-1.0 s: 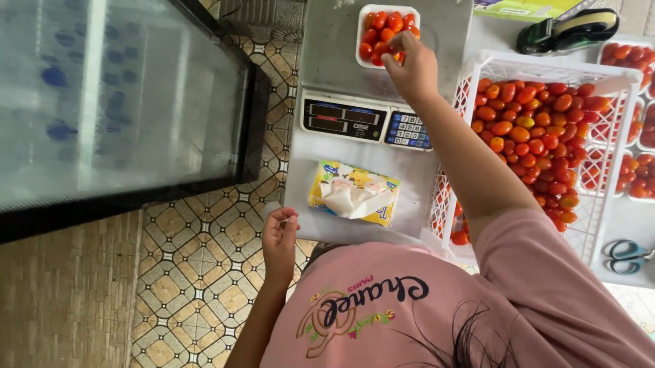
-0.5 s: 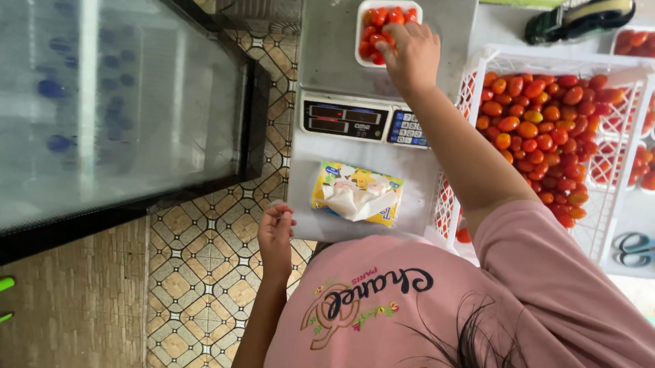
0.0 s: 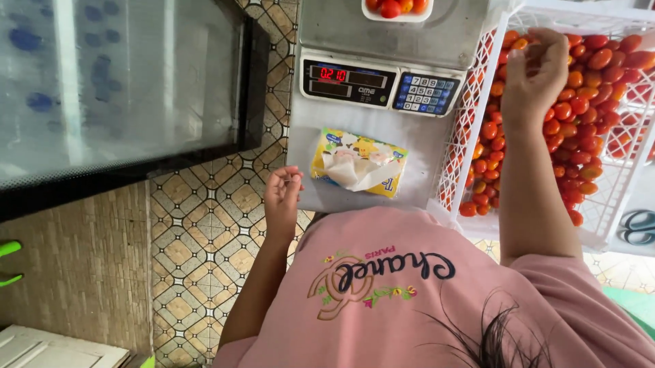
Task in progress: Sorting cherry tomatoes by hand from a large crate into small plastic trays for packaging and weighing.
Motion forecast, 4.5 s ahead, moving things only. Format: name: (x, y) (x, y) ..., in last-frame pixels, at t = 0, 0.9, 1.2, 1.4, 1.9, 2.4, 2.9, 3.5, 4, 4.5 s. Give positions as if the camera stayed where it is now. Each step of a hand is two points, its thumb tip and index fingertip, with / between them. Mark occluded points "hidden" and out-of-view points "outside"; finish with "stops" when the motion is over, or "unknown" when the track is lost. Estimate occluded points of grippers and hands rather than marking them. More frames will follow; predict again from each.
small white tray of cherry tomatoes: (397, 6) (397, 6) (397, 2) outside outside (488, 67) outside outside outside (628, 199)
left hand: (296, 179)/(298, 173) (286, 189)/(286, 182) (277, 193)/(277, 187) (277, 189)/(278, 183) (277, 196)/(277, 190) (306, 198)/(307, 193) (396, 180)/(397, 175) outside outside (511, 186)/(509, 173)
right hand: (516, 53)/(523, 36) (439, 21)/(437, 7) (428, 11)/outside (418, 9)/outside (424, 17)/(422, 3) (477, 78)/(481, 71) (612, 187)/(620, 177) outside outside (622, 212)/(625, 206)

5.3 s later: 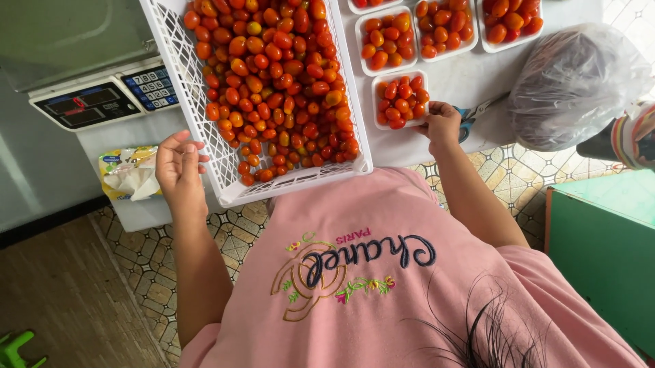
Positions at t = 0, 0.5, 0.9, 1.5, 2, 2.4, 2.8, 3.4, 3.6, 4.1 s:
large white crate of cherry tomatoes: (266, 84) (266, 84) (266, 84) (282, 97) (273, 83) (274, 68) (276, 95) (299, 186) (318, 222) (349, 279)
left hand: (191, 146)/(187, 135) (189, 152)/(187, 141) (165, 173)/(191, 182) (173, 247)/(168, 241) (196, 157)/(177, 147) (209, 106)/(193, 98) (213, 131)/(197, 115) (243, 232)/(227, 214) (272, 280)/(254, 267) (295, 335)/(284, 322)
right hand: (425, 113)/(426, 105) (435, 117)/(433, 101) (434, 112)/(452, 85) (353, 104)/(362, 76) (363, 103)/(361, 82) (352, 95)/(362, 77) (360, 116)/(369, 104) (382, 207)/(385, 197) (400, 244)/(402, 233) (421, 328)/(424, 323)

